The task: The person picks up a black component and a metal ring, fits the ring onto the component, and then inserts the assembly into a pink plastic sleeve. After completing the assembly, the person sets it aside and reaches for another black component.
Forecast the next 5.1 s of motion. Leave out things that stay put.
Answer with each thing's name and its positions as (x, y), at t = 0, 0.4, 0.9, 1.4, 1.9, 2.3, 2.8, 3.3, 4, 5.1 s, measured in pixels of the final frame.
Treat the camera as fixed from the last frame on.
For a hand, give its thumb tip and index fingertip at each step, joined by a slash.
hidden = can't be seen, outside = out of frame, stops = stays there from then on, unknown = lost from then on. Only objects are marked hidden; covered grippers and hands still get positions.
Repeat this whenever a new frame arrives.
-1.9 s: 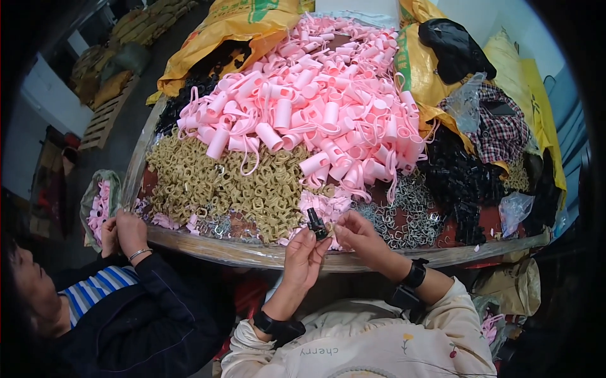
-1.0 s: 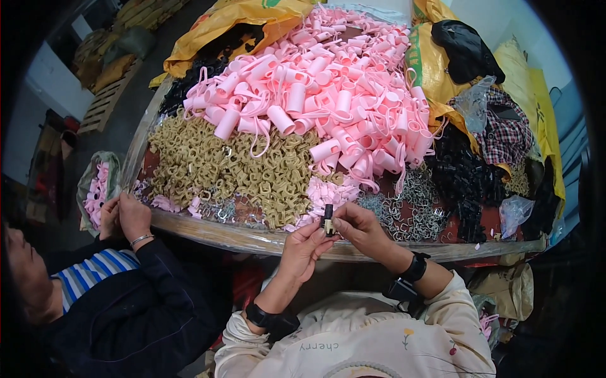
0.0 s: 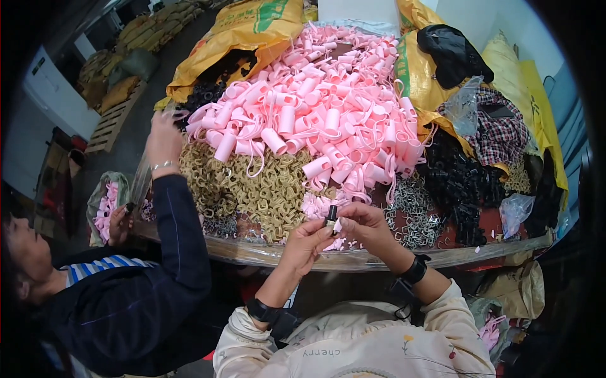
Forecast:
black plastic component: (331, 216) (351, 217) (348, 182) (350, 200) (363, 227) (364, 229) (377, 241) hidden hidden hidden
tan plastic clip: (330, 225) (348, 225) (344, 189) (348, 206) (354, 229) hidden hidden hidden hidden hidden
small pink button: (338, 226) (350, 231) (345, 184) (348, 203) (353, 228) hidden hidden hidden hidden hidden
pink sleeve with strap: hidden hidden hidden (438, 165) (383, 234) (378, 233) (378, 243) (524, 286) (506, 312) hidden
left hand: (327, 229)/(331, 221) (343, 230)/(350, 225) (341, 184)/(347, 187) (340, 201)/(348, 199) (351, 226)/(357, 216) (359, 229)/(361, 221) (367, 235)/(368, 224) (413, 233)/(409, 215) (451, 239)/(458, 232) (331, 219)/(343, 219)
right hand: (343, 221)/(339, 217) (356, 228)/(355, 220) (382, 176)/(387, 164) (449, 161)/(434, 152) (381, 218)/(369, 212) (378, 208)/(370, 210) (389, 246)/(369, 218) (543, 298)/(529, 268) (506, 305)/(514, 299) (381, 235)/(383, 235)

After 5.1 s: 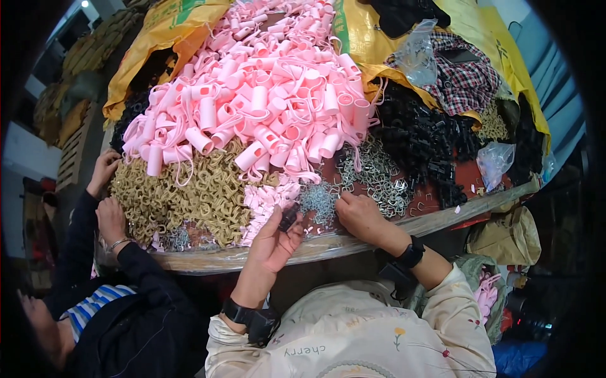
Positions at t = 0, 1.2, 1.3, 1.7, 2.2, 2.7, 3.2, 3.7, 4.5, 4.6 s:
black plastic component: (289, 217) (307, 210) (307, 209) (311, 209) (325, 215) (326, 231) (326, 213) (332, 200) (328, 201) (327, 201)
metal ring: hidden hidden hidden hidden hidden hidden hidden (374, 178) (338, 208) (337, 208)
left hand: (277, 209)/(291, 207) (324, 207)/(324, 209) (323, 206)/(323, 209) (324, 210)/(327, 212) (314, 215)/(325, 209) (321, 229)/(330, 224) (315, 215)/(324, 213) (324, 205)/(329, 201) (318, 205)/(329, 202) (316, 205)/(328, 202)
right hand: (342, 213)/(345, 212) (334, 214)/(333, 207) (335, 216)/(333, 208) (335, 218)/(336, 212) (335, 222)/(335, 215) (333, 234)/(335, 230) (356, 197)/(359, 190) (374, 179)/(378, 179) (342, 206)/(342, 207) (342, 208)/(341, 208)

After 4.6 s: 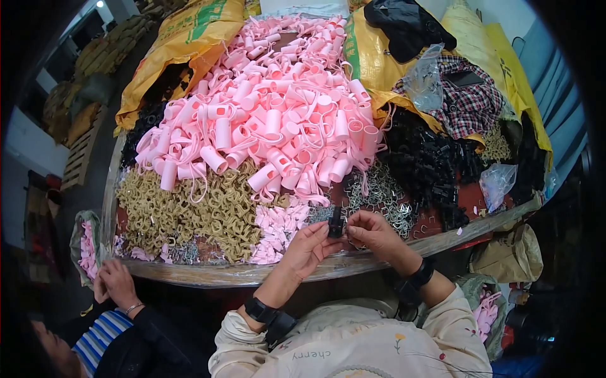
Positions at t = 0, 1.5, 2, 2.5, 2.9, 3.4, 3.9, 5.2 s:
black plastic component: (335, 223) (309, 249) (286, 255) (284, 263) (283, 264) (287, 261) (266, 261) (272, 236)
metal ring: (345, 230) (311, 256) (289, 263) (287, 270) (286, 271) (288, 268) (267, 268) (274, 243)
left hand: (325, 227)/(336, 224) (302, 257)/(309, 252) (280, 265)/(287, 259) (279, 271)/(285, 262) (277, 270)/(284, 263) (281, 268)/(289, 261) (259, 269)/(266, 259) (263, 245)/(271, 236)
right hand: (349, 230)/(349, 230) (322, 266)/(324, 263) (297, 271)/(299, 267) (298, 279)/(296, 280) (294, 271)/(291, 268) (299, 275)/(294, 271) (282, 262)/(279, 251) (286, 237)/(286, 236)

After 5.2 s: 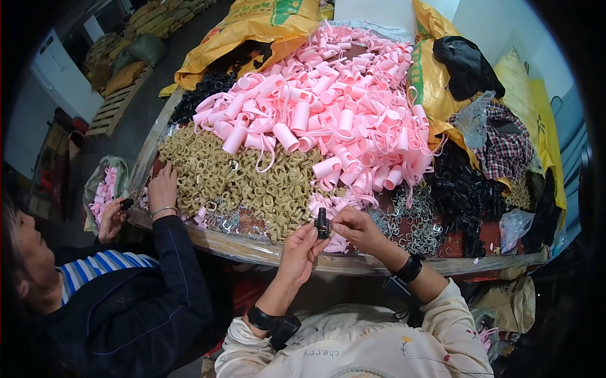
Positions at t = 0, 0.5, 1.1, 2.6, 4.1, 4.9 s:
black plastic component: (322, 224) (326, 227) (306, 219) (328, 223) (359, 217) (371, 235)
tan plastic clip: (331, 226) (326, 235) (308, 227) (329, 230) (354, 223) (364, 235)
small pink button: hidden hidden hidden (335, 230) (356, 220) (364, 233)
pink sleeve with strap: (394, 178) (394, 178) (394, 178) (394, 178) (394, 176) (403, 229)
left hand: (312, 230)/(320, 223) (315, 235)/(321, 226) (310, 230)/(306, 220) (324, 232)/(327, 226) (353, 223)/(355, 218) (364, 235)/(366, 224)
right hand: (335, 227)/(334, 227) (336, 232)/(335, 231) (335, 238)/(337, 232) (341, 229)/(335, 224) (395, 181)/(395, 167) (404, 202)/(386, 222)

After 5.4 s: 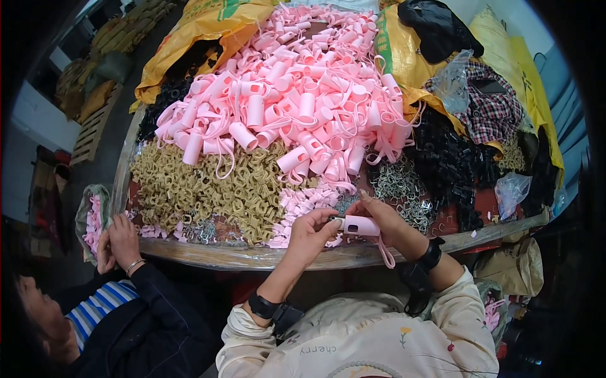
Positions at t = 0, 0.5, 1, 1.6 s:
black plastic component: (341, 224) (347, 233) (346, 235) (379, 250)
tan plastic clip: (339, 224) (347, 234) (348, 235) hidden
small pink button: (339, 222) (348, 232) (349, 233) hidden
pink sleeve with strap: (362, 226) (372, 236) (371, 239) (390, 258)
left hand: (341, 223)/(341, 213) (346, 235)/(346, 224) (348, 238)/(348, 227) (368, 234)/(369, 220)
right hand: (364, 190)/(347, 215) (373, 199)/(351, 223) (373, 206)/(352, 228) (384, 270)/(372, 227)

